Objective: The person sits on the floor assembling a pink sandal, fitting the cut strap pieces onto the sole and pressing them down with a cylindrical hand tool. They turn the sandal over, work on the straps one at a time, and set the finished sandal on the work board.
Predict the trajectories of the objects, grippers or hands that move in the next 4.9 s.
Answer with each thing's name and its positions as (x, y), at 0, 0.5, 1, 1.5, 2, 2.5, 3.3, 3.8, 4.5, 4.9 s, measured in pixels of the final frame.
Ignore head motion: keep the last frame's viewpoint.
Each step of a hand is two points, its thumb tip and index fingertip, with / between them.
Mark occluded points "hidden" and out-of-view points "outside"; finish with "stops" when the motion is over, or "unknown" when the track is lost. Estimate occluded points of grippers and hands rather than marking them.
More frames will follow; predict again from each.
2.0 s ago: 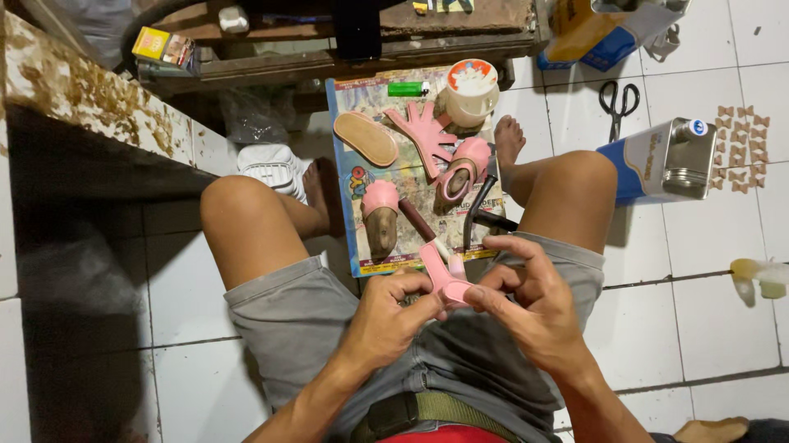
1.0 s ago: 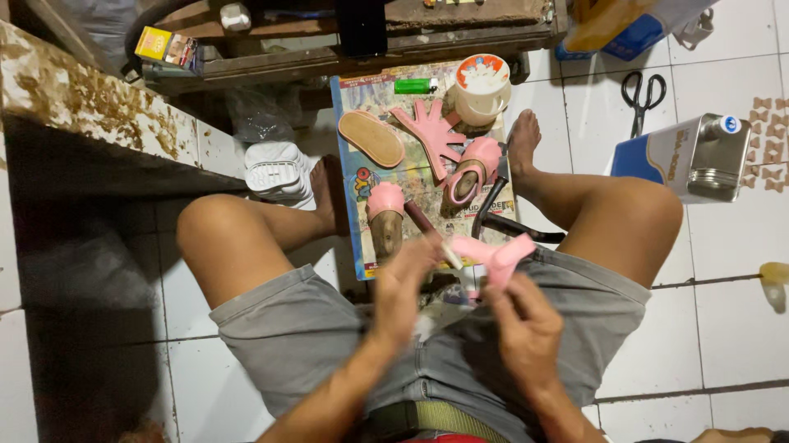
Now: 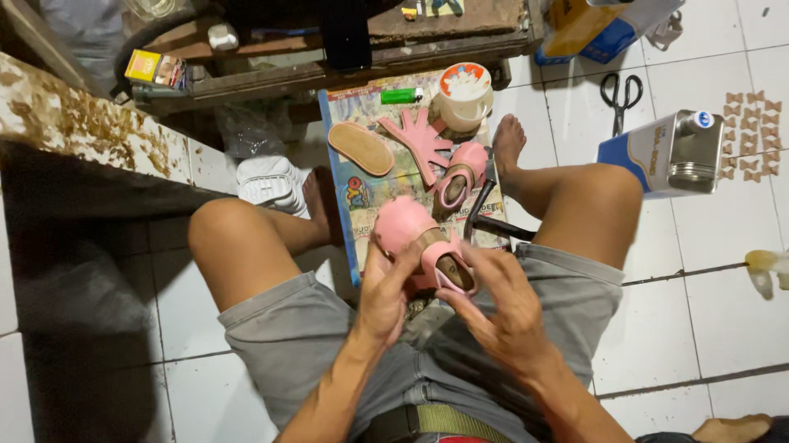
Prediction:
pink ankle strap piece: (441, 261) (450, 251) (439, 245) (433, 269) (437, 269) (429, 283) (455, 266) (454, 236) (294, 280) (311, 278)
pink sandal on wooden last: (419, 244) (428, 246) (419, 232) (398, 265) (404, 275) (395, 284) (422, 242) (442, 197) (302, 269) (306, 256)
left hand: (410, 244)/(402, 209) (439, 263)/(443, 233) (391, 224)/(418, 211) (420, 301)/(415, 251) (411, 290)/(412, 260) (415, 314)/(414, 275) (447, 284)/(410, 257) (437, 255)/(419, 253) (293, 269)/(288, 263) (307, 257)/(306, 247)
right hand: (443, 295)/(466, 249) (448, 299)/(466, 253) (455, 261)/(462, 217) (438, 316)/(451, 274) (438, 325)/(452, 275) (440, 327)/(447, 288) (477, 267)/(475, 241) (481, 244)/(468, 234) (330, 277)/(316, 236) (311, 254)/(309, 239)

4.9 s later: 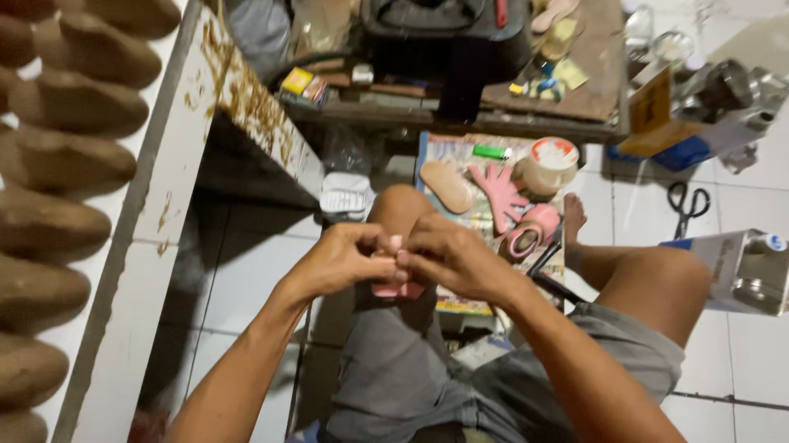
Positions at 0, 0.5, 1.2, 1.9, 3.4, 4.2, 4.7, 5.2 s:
pink ankle strap piece: (394, 285) (406, 281) (409, 283) (406, 295) (427, 333) (458, 296) (449, 326) (422, 295)
pink sandal on wooden last: (399, 265) (420, 272) (423, 274) (409, 278) (446, 320) (460, 274) (461, 296) (432, 280)
left hand: (393, 267)/(393, 259) (399, 275)/(395, 269) (403, 280)/(401, 271) (407, 284)/(403, 276) (416, 352)/(403, 340) (415, 301)/(463, 292) (415, 316)/(455, 320) (420, 306)/(396, 294)
right hand: (406, 264)/(406, 251) (422, 236)/(411, 242) (427, 239)/(419, 239) (411, 272)/(421, 263) (439, 294)/(428, 266) (454, 232)/(443, 246) (462, 278)/(476, 257) (431, 274)/(422, 249)

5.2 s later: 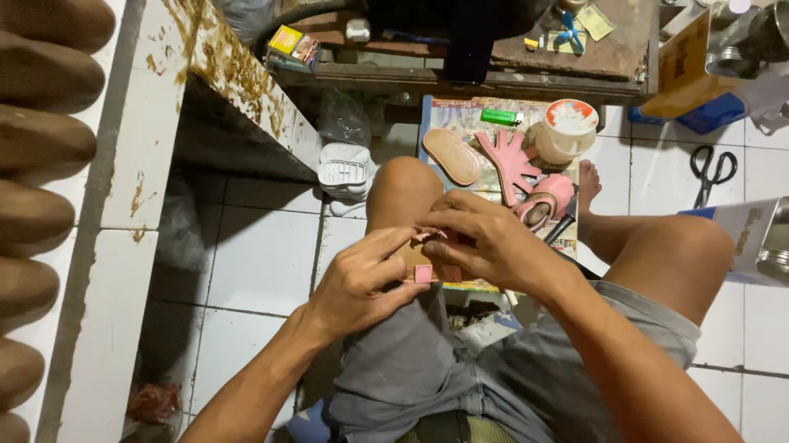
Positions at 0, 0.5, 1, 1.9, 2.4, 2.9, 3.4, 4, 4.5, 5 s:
pink ankle strap piece: (423, 273) (425, 280) (429, 290) (470, 295) (462, 331) (472, 379) (473, 398) (475, 419) (477, 402) (383, 304)
pink sandal on wooden last: (434, 257) (434, 267) (432, 276) (488, 253) (471, 294) (473, 348) (472, 365) (480, 386) (479, 367) (388, 270)
maroon cylindrical hand tool: (510, 297) (510, 297) (510, 297) (510, 297) (510, 297) (510, 297) (510, 297) (510, 297) (510, 297) (494, 235)
left hand: (421, 285)/(395, 273) (419, 292)/(399, 281) (421, 303)/(414, 279) (475, 297)/(467, 228) (463, 303)/(474, 265) (448, 309)/(478, 305) (464, 343)/(480, 327) (480, 368)/(473, 362) (467, 362)/(483, 330) (345, 252)/(378, 223)
right hand: (433, 251)/(423, 224) (434, 254)/(430, 240) (448, 302)/(433, 281) (506, 288)/(486, 245) (496, 319)/(495, 265) (513, 328)/(488, 293) (502, 338)/(476, 317) (495, 367)/(484, 352) (496, 319)/(479, 307) (492, 245)/(490, 223)

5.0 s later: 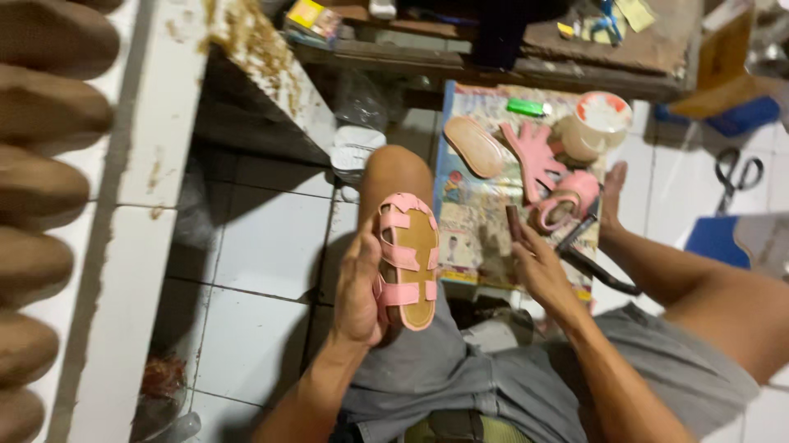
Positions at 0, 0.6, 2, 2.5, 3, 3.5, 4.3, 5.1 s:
pink ankle strap piece: (401, 294) (414, 255) (436, 267) (437, 269) (429, 266) (421, 267) (433, 267) (421, 290)
pink sandal on wooden last: (408, 260) (419, 224) (438, 233) (441, 239) (434, 240) (429, 241) (439, 239) (442, 241)
maroon cylindrical hand tool: (515, 229) (444, 258) (472, 238) (474, 233) (430, 220) (454, 237) (452, 233) (492, 234)
left hand: (365, 239)/(399, 210) (418, 201)/(418, 178) (434, 205)/(431, 180) (434, 208)/(434, 188) (427, 205)/(443, 214) (412, 204)/(434, 208) (431, 210)/(435, 190) (450, 271)/(458, 217)
right hand: (510, 239)/(508, 216) (467, 275)/(454, 249) (493, 261)/(494, 236) (493, 255)/(491, 230) (458, 250)/(457, 223) (465, 255)/(466, 229) (466, 256)/(467, 230) (501, 245)/(496, 216)

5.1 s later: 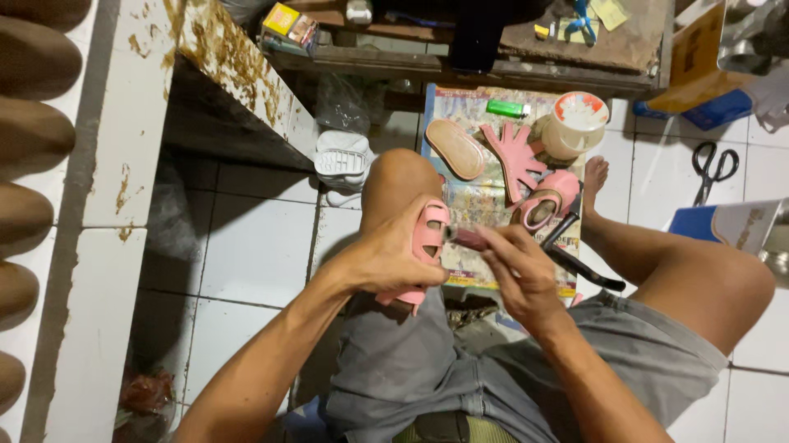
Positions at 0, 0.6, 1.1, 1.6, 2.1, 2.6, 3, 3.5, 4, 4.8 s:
pink ankle strap piece: (403, 297) (406, 301) (398, 297) (412, 278) hidden hidden hidden hidden hidden hidden
pink sandal on wooden last: (423, 246) (427, 252) (419, 252) (416, 225) (435, 222) (425, 222) (421, 226) (409, 227) (427, 230) (431, 252)
maroon cylindrical hand tool: (470, 239) (436, 249) (454, 246) (481, 233) (473, 249) (466, 235) (467, 225) (411, 255) (443, 244) (488, 254)
left hand: (432, 277)/(439, 221) (445, 285)/(458, 228) (435, 279)/(446, 229) (441, 265)/(442, 190) (448, 259)/(454, 194) (440, 259)/(450, 191) (440, 262)/(447, 198) (423, 272)/(438, 203) (442, 266)/(450, 197) (447, 274)/(454, 216)
right hand: (482, 249)/(475, 219) (467, 264)/(463, 238) (467, 255)/(460, 229) (487, 248)/(487, 221) (491, 251)/(490, 227) (480, 248)/(478, 222) (478, 243)/(477, 217) (446, 259)/(445, 238) (467, 257)/(463, 234) (494, 259)/(491, 231)

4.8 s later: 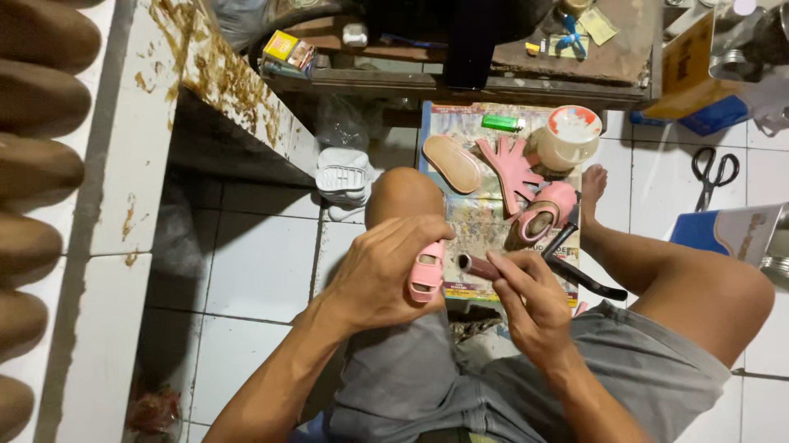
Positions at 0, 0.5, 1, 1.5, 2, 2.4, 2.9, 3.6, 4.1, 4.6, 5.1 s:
pink ankle strap piece: hidden hidden hidden (427, 254) (418, 234) (412, 227) (413, 225) (408, 215) (392, 205) (390, 210) (398, 212)
pink sandal on wooden last: (425, 269) (443, 265) (432, 258) (467, 301) (422, 282) (423, 275) (427, 275) (420, 266) (394, 247) (404, 246) (411, 249)
maroon cylindrical hand tool: (483, 268) (474, 259) (469, 292) (452, 221) (488, 228) (467, 305) (486, 302) (487, 289) (532, 245) (454, 272) (469, 270)
left hand: (442, 290)/(446, 234) (451, 287)/(458, 223) (456, 277)/(452, 218) (494, 348)/(525, 300) (406, 240)/(426, 233) (413, 232)/(421, 225) (416, 229)/(425, 230) (411, 219)/(424, 218) (372, 213)/(378, 189) (405, 215)/(388, 189) (408, 215)/(393, 191)
right hand: (490, 274)/(485, 246) (488, 280)/(491, 256) (480, 297)/(481, 277) (454, 260)/(445, 240) (495, 258)/(495, 226) (482, 305)/(475, 281) (494, 307)/(490, 285) (491, 301)/(487, 277) (538, 271)/(536, 244) (471, 281)/(463, 256) (486, 285)/(476, 263)

